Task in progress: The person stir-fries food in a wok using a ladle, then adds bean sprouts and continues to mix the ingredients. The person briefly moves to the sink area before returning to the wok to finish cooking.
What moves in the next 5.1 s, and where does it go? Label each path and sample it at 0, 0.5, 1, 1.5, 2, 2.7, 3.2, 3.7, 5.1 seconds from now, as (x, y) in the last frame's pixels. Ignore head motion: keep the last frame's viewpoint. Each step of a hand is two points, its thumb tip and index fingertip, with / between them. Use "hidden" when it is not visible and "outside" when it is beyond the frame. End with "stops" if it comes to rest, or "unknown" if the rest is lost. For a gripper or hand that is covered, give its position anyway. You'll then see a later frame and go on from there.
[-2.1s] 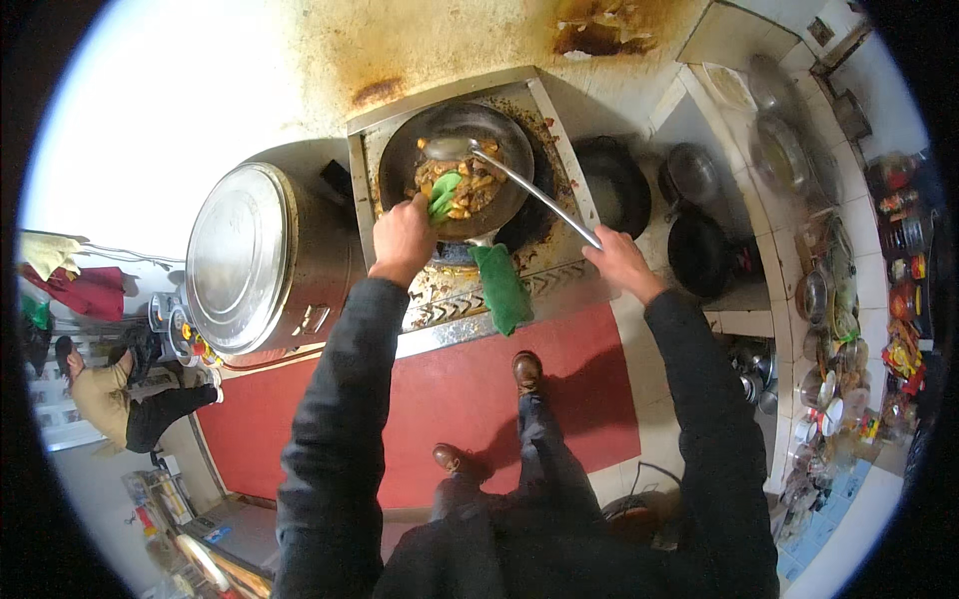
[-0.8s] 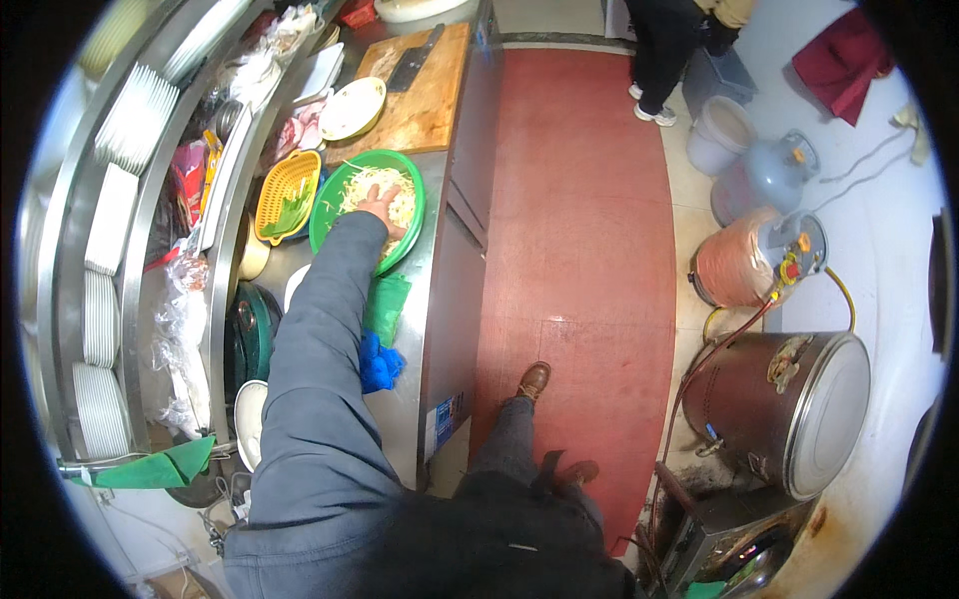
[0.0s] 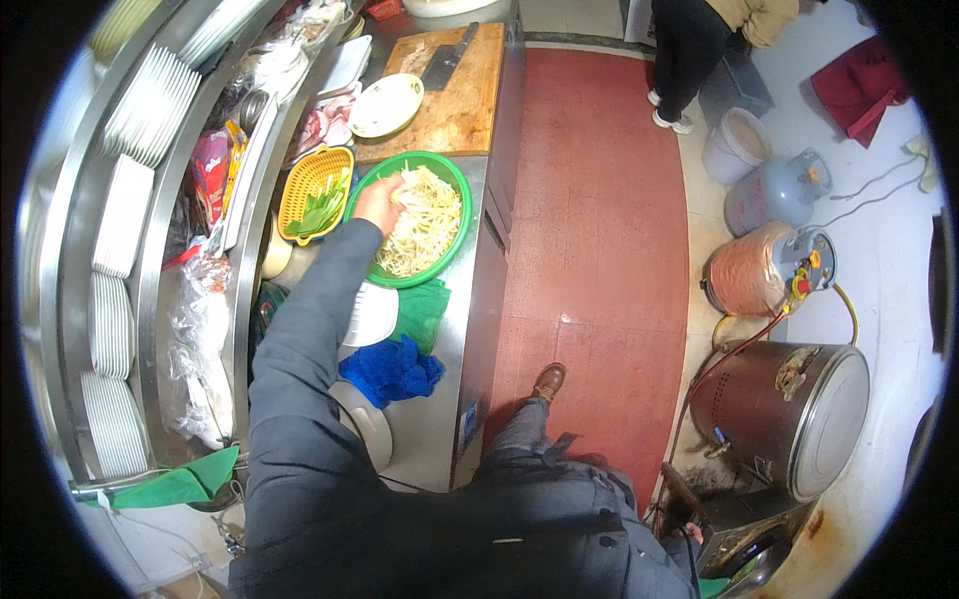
long-handled steel ladle: hidden (735, 582) (725, 595) (716, 592) (718, 598) (714, 597) outside (727, 590) (719, 598)
handful of bean sprouts: (408, 192) (393, 199) (403, 225) (387, 196) (363, 194) (372, 180) (678, 305) (781, 555) (756, 556)
left hand: (399, 207)/(401, 184) (382, 207)/(391, 189) (410, 262)/(409, 214) (378, 215)/(386, 196) (364, 195)/(364, 171) (378, 181)/(374, 157) (694, 327)/(702, 296) (776, 570)/(782, 564) (605, 520)/(613, 516)
right hand: (690, 523)/(687, 525) (683, 514)/(684, 510) (684, 515)/(685, 513) (683, 509)/(684, 507) (678, 510)/(680, 507) (670, 521)/(671, 518) outside outside outside

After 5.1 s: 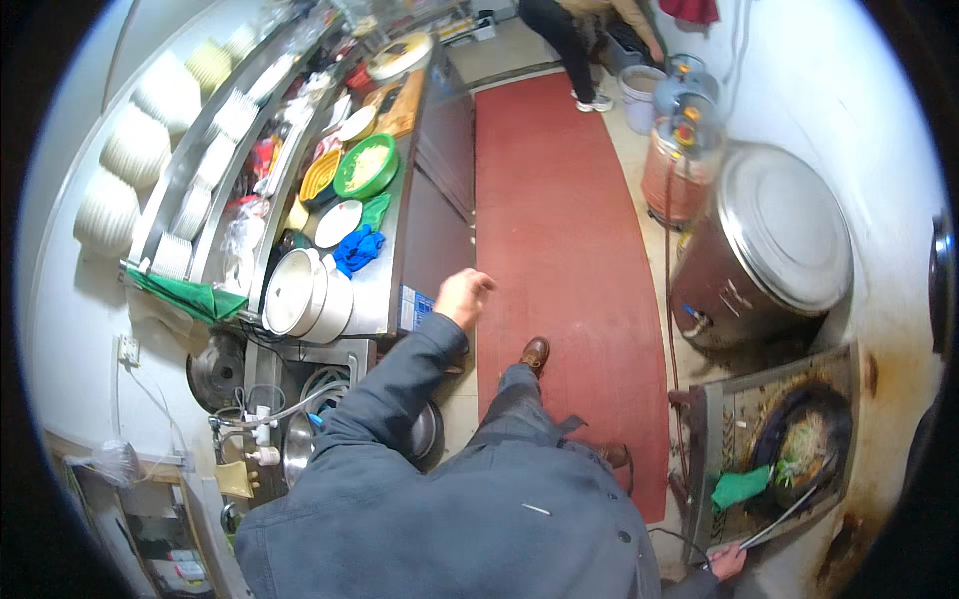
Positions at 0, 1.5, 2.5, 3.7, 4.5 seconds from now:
long-handled steel ladle: (779, 520) (789, 466) (800, 533) (781, 516) (797, 531)
left hand: (484, 284)/(492, 282) (371, 144)/(367, 141) (816, 454)/(830, 440) (711, 478)/(708, 463) (720, 480)/(722, 462)
right hand: (740, 543)/(735, 547) (739, 507)/(733, 509) (738, 575)/(744, 567) (745, 560)/(742, 552) (750, 568)/(754, 567)

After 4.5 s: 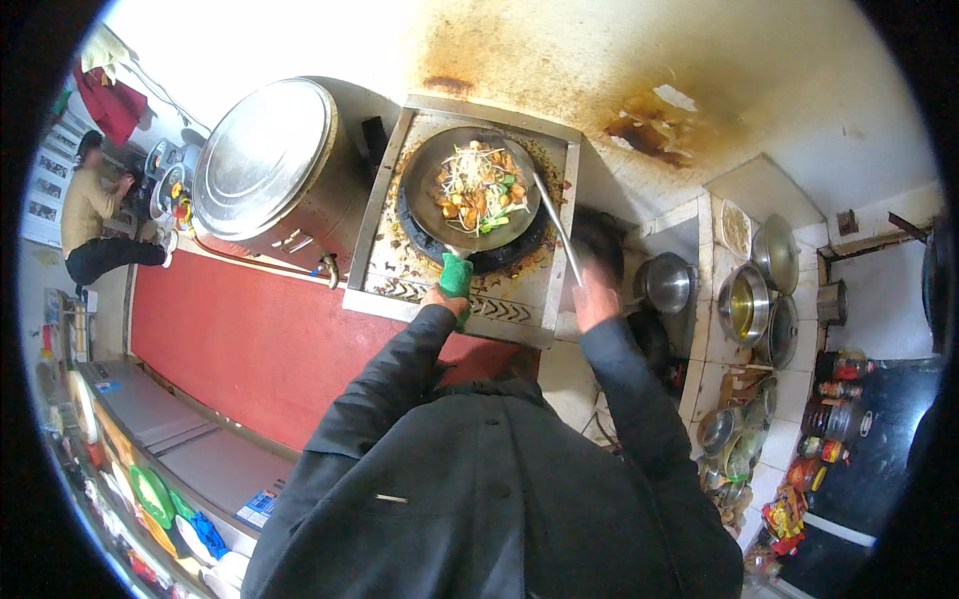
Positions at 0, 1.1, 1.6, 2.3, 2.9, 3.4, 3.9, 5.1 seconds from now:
long-handled steel ladle: (554, 222) (536, 235) (525, 205) (545, 232) (480, 249) (551, 211) (518, 207) (568, 199)
right hand: (572, 289)/(576, 281) (573, 309)/(570, 303) (559, 271)/(559, 262) (572, 315)/(576, 299) (521, 325)/(521, 318) (583, 287)/(585, 270) (546, 270)/(547, 260) (616, 258)/(611, 252)

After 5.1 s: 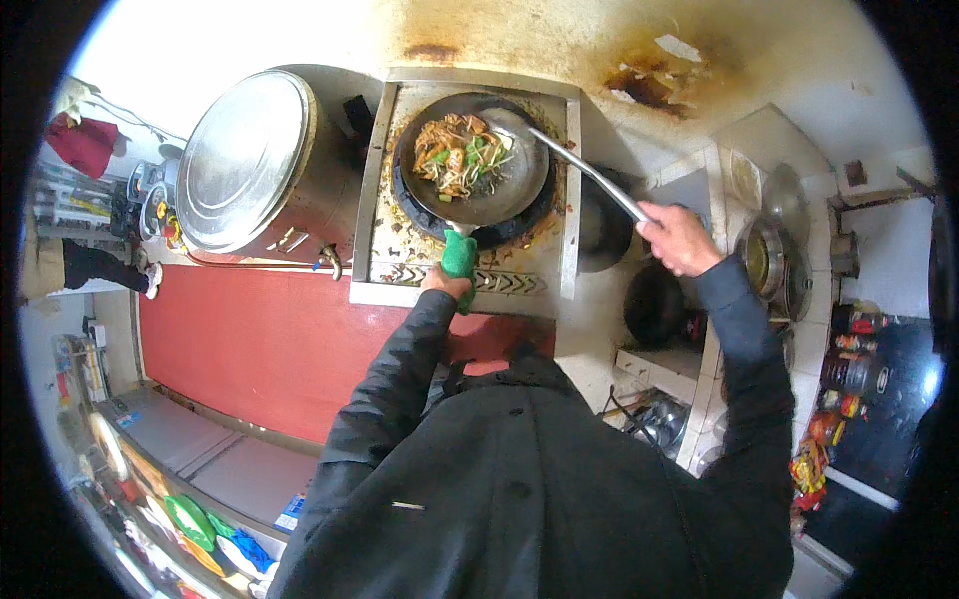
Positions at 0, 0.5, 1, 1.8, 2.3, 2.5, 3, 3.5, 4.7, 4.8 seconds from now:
long-handled steel ladle: (581, 165) (535, 217) (556, 178) (521, 223) (515, 213) (511, 222) (545, 174) (586, 197) (522, 205) (548, 175)
right hand: (638, 226)/(631, 220) (583, 278)/(570, 276) (600, 260)/(599, 243) (579, 299)/(579, 275) (546, 274)/(537, 273) (554, 299)/(545, 295) (573, 234)/(576, 223) (676, 237)/(663, 211) (557, 286)/(562, 270) (574, 257)/(580, 245)

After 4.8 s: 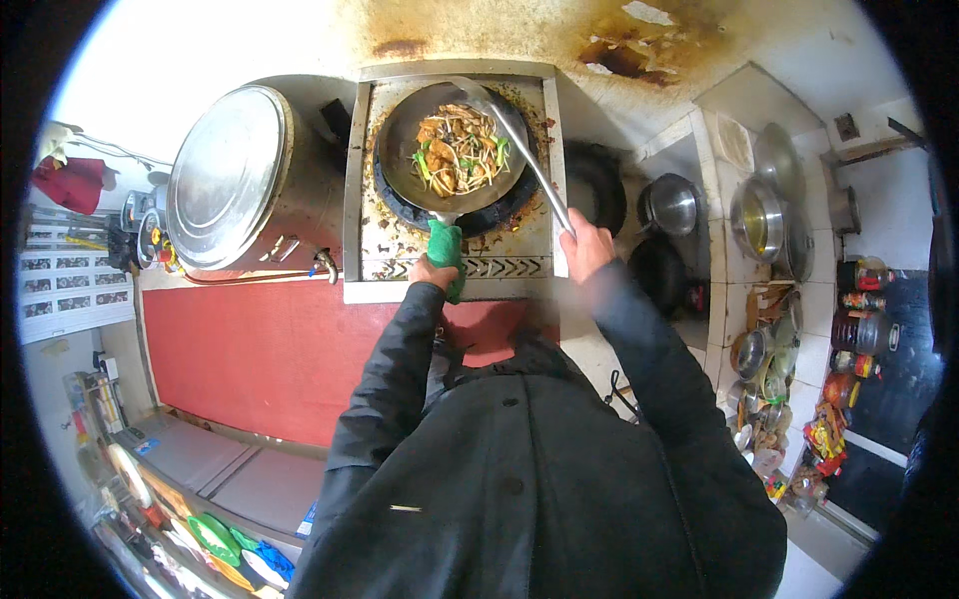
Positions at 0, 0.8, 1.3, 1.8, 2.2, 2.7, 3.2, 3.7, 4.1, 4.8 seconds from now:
long-handled steel ladle: (524, 153) (525, 188) (496, 219) (549, 183) (565, 166) (516, 151) (499, 195) (506, 193) (491, 173) (554, 141)
right hand: (560, 233)/(565, 220) (579, 270)/(580, 257) (556, 290)/(556, 282) (594, 264)/(599, 250) (650, 236)/(643, 209) (595, 177)/(596, 176) (540, 246)/(526, 248) (564, 262)/(567, 255) (557, 219)/(556, 204) (609, 207)/(615, 208)

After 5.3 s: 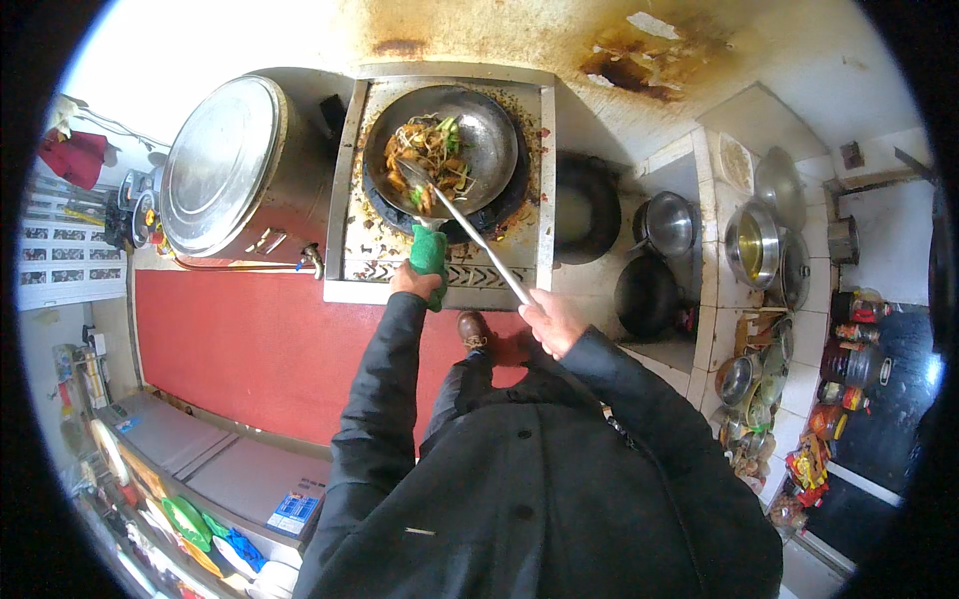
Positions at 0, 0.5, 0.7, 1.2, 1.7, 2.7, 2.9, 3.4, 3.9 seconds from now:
long-handled steel ladle: (470, 231) (490, 149) (478, 170) (556, 182) (497, 182) (501, 181) (519, 154) (536, 196) (529, 209)
green cloth: (429, 256) (425, 258) (423, 258) (426, 256) (426, 256) (425, 253) (425, 251) (417, 256) (401, 260)
left hand: (435, 279)/(415, 268) (433, 280)/(414, 268) (431, 280)/(414, 269) (436, 279)/(417, 269) (433, 280)/(415, 267) (433, 276)/(414, 264) (437, 271)/(402, 262) (423, 275)/(408, 266) (416, 281)/(384, 258)
right hand: (527, 299)/(531, 304) (543, 196)/(549, 192) (560, 202)/(557, 188) (643, 209)/(642, 195) (544, 243)/(550, 248) (576, 225)/(573, 211) (603, 239)/(605, 216) (569, 264)/(583, 265) (567, 277)/(579, 278)

